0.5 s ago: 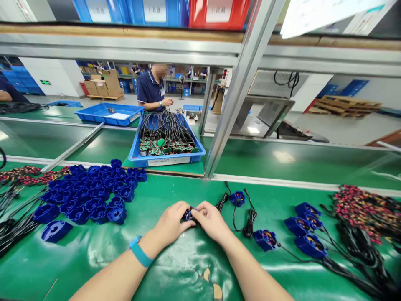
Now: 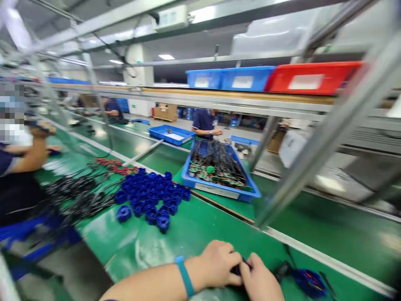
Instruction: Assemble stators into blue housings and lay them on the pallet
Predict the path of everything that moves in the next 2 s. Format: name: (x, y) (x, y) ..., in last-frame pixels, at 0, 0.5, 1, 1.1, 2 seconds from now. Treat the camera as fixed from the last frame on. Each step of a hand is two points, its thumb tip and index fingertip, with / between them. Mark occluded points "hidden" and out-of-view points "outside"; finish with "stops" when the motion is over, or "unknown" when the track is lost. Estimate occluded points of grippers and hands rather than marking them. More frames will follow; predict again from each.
blue stator housing with black cable: (238, 268) (234, 262) (225, 250) (229, 251) (247, 245)
left hand: (246, 293)/(238, 274) (244, 288)/(238, 265) (229, 265)/(236, 254) (230, 259)/(235, 249) (248, 251)/(248, 243)
right hand: (241, 263)/(247, 272) (253, 225)/(251, 218) (305, 171)/(366, 131) (340, 225)/outside unknown

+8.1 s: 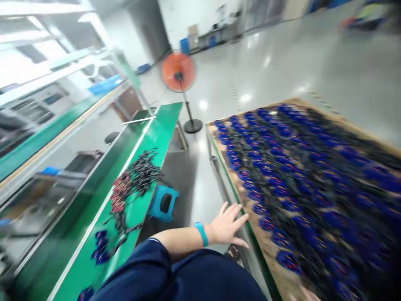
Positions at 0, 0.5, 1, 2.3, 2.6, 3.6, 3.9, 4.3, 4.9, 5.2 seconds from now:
blue stator housing with black cable: (101, 257) (101, 257) (92, 271) (147, 228) (244, 265) (318, 290) (317, 299) (313, 293) (308, 284) (309, 282)
left hand: (243, 246)/(244, 215) (100, 270)/(92, 263) (100, 283)/(104, 265) unknown

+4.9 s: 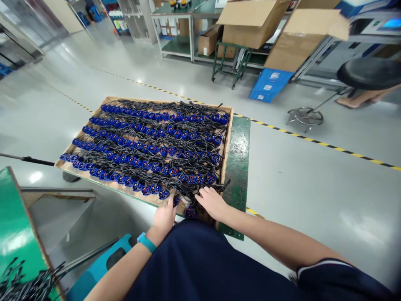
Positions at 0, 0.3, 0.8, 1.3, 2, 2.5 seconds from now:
blue stator housing with black cable: (175, 201) (175, 199) (173, 199) (176, 200) (176, 200) (182, 205)
left hand: (174, 207)/(173, 194) (175, 204)/(172, 194) (186, 219)/(174, 193) (186, 218)/(182, 197) (186, 217)/(186, 201) (184, 211)/(181, 199)
right hand: (201, 200)/(197, 197) (195, 204)/(197, 202) (215, 190)/(217, 187) (220, 190)/(217, 188) (166, 182)/(163, 182) (212, 195)/(211, 193)

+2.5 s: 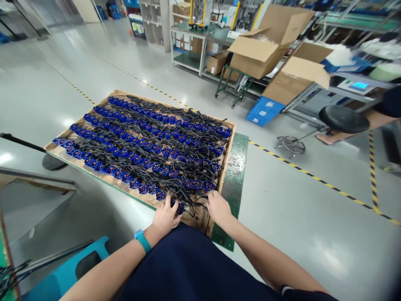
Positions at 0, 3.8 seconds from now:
left hand: (179, 214)/(177, 201) (117, 195)/(126, 179)

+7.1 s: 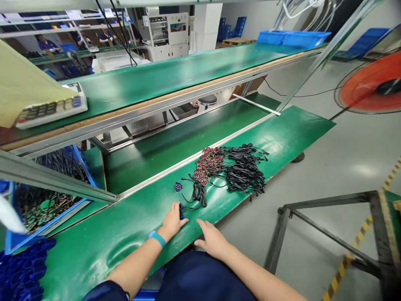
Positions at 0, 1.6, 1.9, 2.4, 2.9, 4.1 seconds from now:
bunch of blue stator housings with cables: (181, 211) (195, 212) (193, 217) (193, 188) outside hidden
right hand: (201, 241)/(199, 220) (199, 220)/(200, 213) (199, 220)/(201, 215) (197, 199)/(197, 189) outside unknown

